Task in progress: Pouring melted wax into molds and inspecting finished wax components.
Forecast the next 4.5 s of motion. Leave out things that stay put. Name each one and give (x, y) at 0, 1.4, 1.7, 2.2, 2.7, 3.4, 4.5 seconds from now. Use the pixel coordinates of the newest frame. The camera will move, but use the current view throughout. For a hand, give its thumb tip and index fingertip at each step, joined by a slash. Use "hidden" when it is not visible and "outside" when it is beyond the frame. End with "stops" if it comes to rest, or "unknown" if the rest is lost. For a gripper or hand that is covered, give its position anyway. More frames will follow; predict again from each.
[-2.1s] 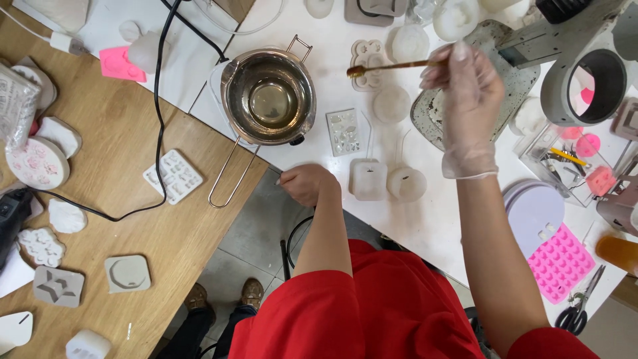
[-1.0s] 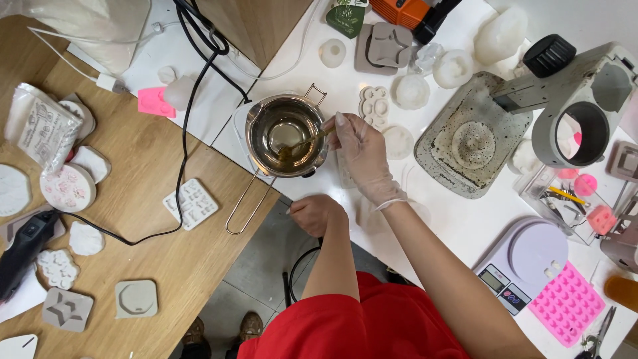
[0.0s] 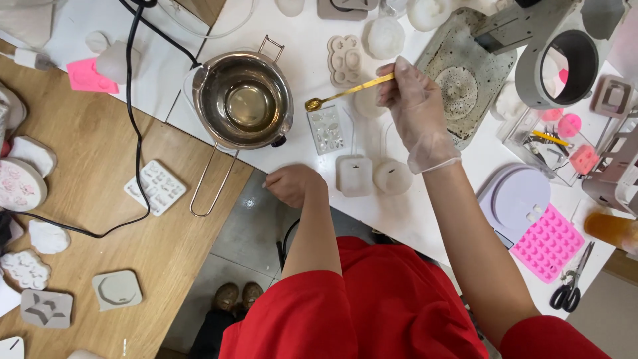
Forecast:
small gold spoon: (351, 91) (366, 137) (365, 136) (360, 134) (360, 134) (370, 132) (370, 131)
right hand: (401, 61)/(383, 74) (389, 125)/(381, 134) (389, 121)/(382, 131) (381, 112)/(373, 124) (383, 108)/(375, 120) (402, 107)/(390, 120) (399, 96)/(389, 111)

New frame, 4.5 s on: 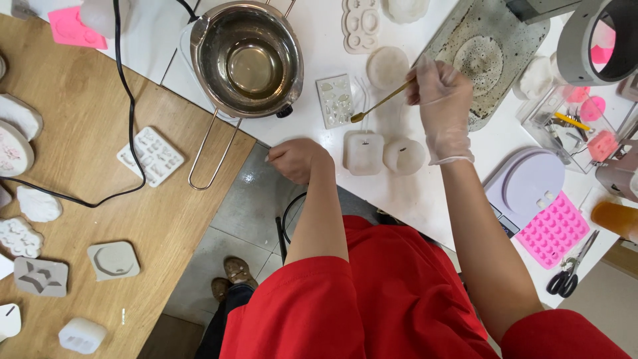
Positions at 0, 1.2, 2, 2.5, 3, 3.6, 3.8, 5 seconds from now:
small gold spoon: (385, 100) (283, 71) (385, 111) (381, 113) (381, 113) (381, 112) (382, 114) (274, 72)
right hand: (421, 60)/(408, 78) (331, 32)/(312, 53) (415, 103)/(399, 112) (411, 108)/(396, 116) (408, 110)/(394, 116) (405, 113)/(391, 117) (404, 114)/(390, 118) (334, 65)/(323, 66)

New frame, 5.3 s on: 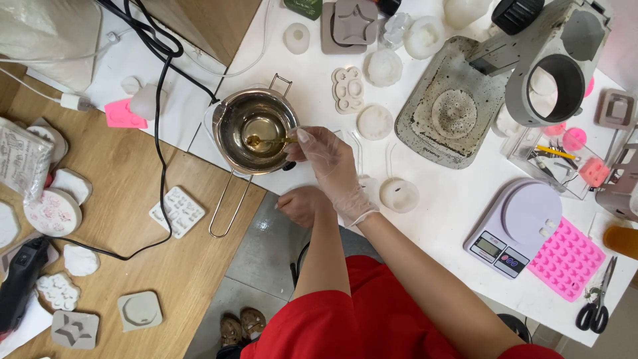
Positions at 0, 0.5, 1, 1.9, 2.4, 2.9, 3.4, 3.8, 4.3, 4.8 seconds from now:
small gold spoon: (276, 141) (274, 144) (286, 162) stops
left hand: (277, 210)/(294, 204) (277, 209)/(294, 203) (275, 212)/(292, 204) (294, 228)/(297, 220) (310, 178)/(305, 167) (310, 177)/(307, 164) (313, 176)/(311, 159) (311, 174)/(310, 158) (315, 170)/(315, 153) (319, 169)/(317, 153)
right hand: (319, 130)/(313, 130) (333, 139)/(327, 137) (397, 160)/(386, 152) (581, 304)/(553, 284) (428, 183)/(407, 163) (352, 159)/(345, 142) (356, 154)/(347, 137) stops

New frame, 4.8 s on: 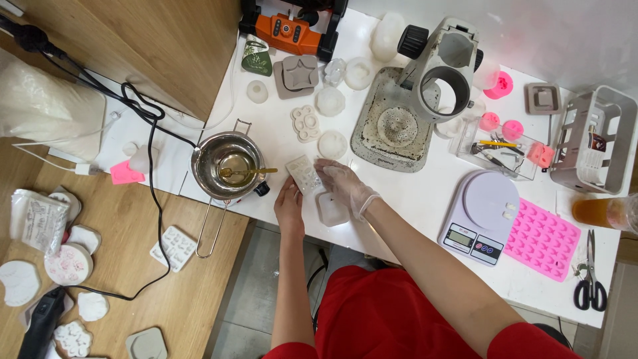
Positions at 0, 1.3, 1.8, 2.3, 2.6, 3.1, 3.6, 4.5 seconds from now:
white rectangular multi-cavity silicone mold: (304, 175) (321, 164) (369, 178) (418, 187) (445, 198) (488, 207) (511, 220) (542, 235)
left hand: (293, 187)/(291, 175) (310, 181)/(307, 164) (357, 189)/(354, 174) (409, 192)/(407, 179) (436, 202)/(435, 188) (479, 210)/(481, 194) (502, 220)/(502, 203) (550, 232)/(550, 213)
right hand: (324, 169)/(317, 159) (346, 163)/(338, 152) (396, 181)/(390, 169) (455, 200)/(446, 185) (490, 215)/(477, 199) (540, 231)/(528, 212) (573, 251)/(554, 229) (617, 279)/(589, 250)

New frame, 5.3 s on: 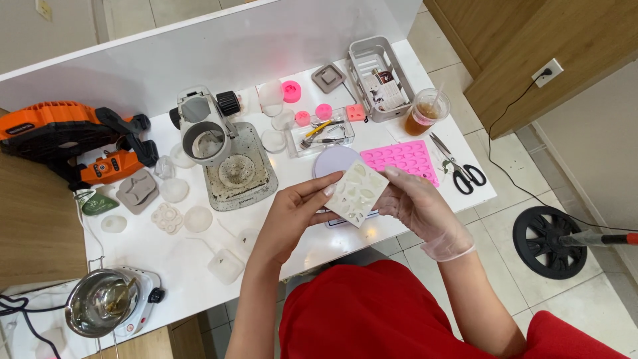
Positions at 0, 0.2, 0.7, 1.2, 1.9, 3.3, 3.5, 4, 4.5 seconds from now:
white rectangular multi-cavity silicone mold: (357, 192) (357, 192) (372, 176) (402, 174) (418, 183) (405, 186) (404, 186) (396, 189) (402, 190)
left hand: (331, 191)/(338, 174) (326, 183)/(337, 169) (326, 177)/(331, 149) (357, 177)/(369, 151) (370, 187)/(382, 158) (357, 186)/(370, 161) (354, 186)/(365, 161) (350, 186)/(360, 160) (355, 190)/(364, 164)
right hand: (393, 171)/(375, 173) (396, 173)/(380, 173) (418, 167)/(399, 171) (455, 181)/(431, 168) (472, 187)/(442, 175) (460, 194)/(432, 179) (461, 196)/(434, 181) (449, 207)/(423, 187) (456, 195)/(427, 183)

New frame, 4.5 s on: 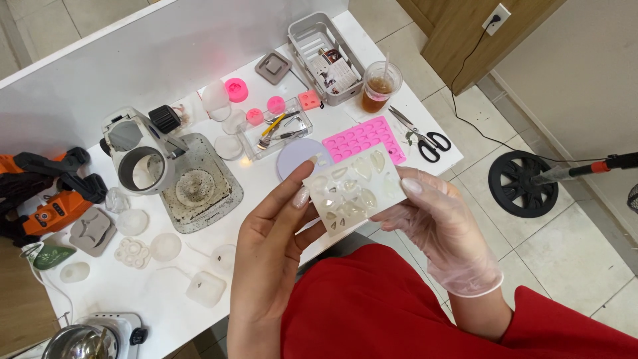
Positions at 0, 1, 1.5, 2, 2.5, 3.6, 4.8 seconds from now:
white rectangular multi-cavity silicone mold: (355, 189) (354, 188) (338, 193) (295, 201) (275, 219) (268, 198) (253, 214)
left hand: (302, 200)/(311, 168) (301, 200)/(313, 169) (286, 206)/(299, 178) (255, 219)/(266, 201) (250, 231)/(260, 226) (258, 208)/(256, 220) unknown
right hand: (410, 186)/(382, 175) (406, 183)/(383, 176) (388, 186)/(364, 180) (321, 180)/(316, 180) (281, 192)/(285, 201) (260, 185)/(266, 185) (297, 207)/(294, 202)

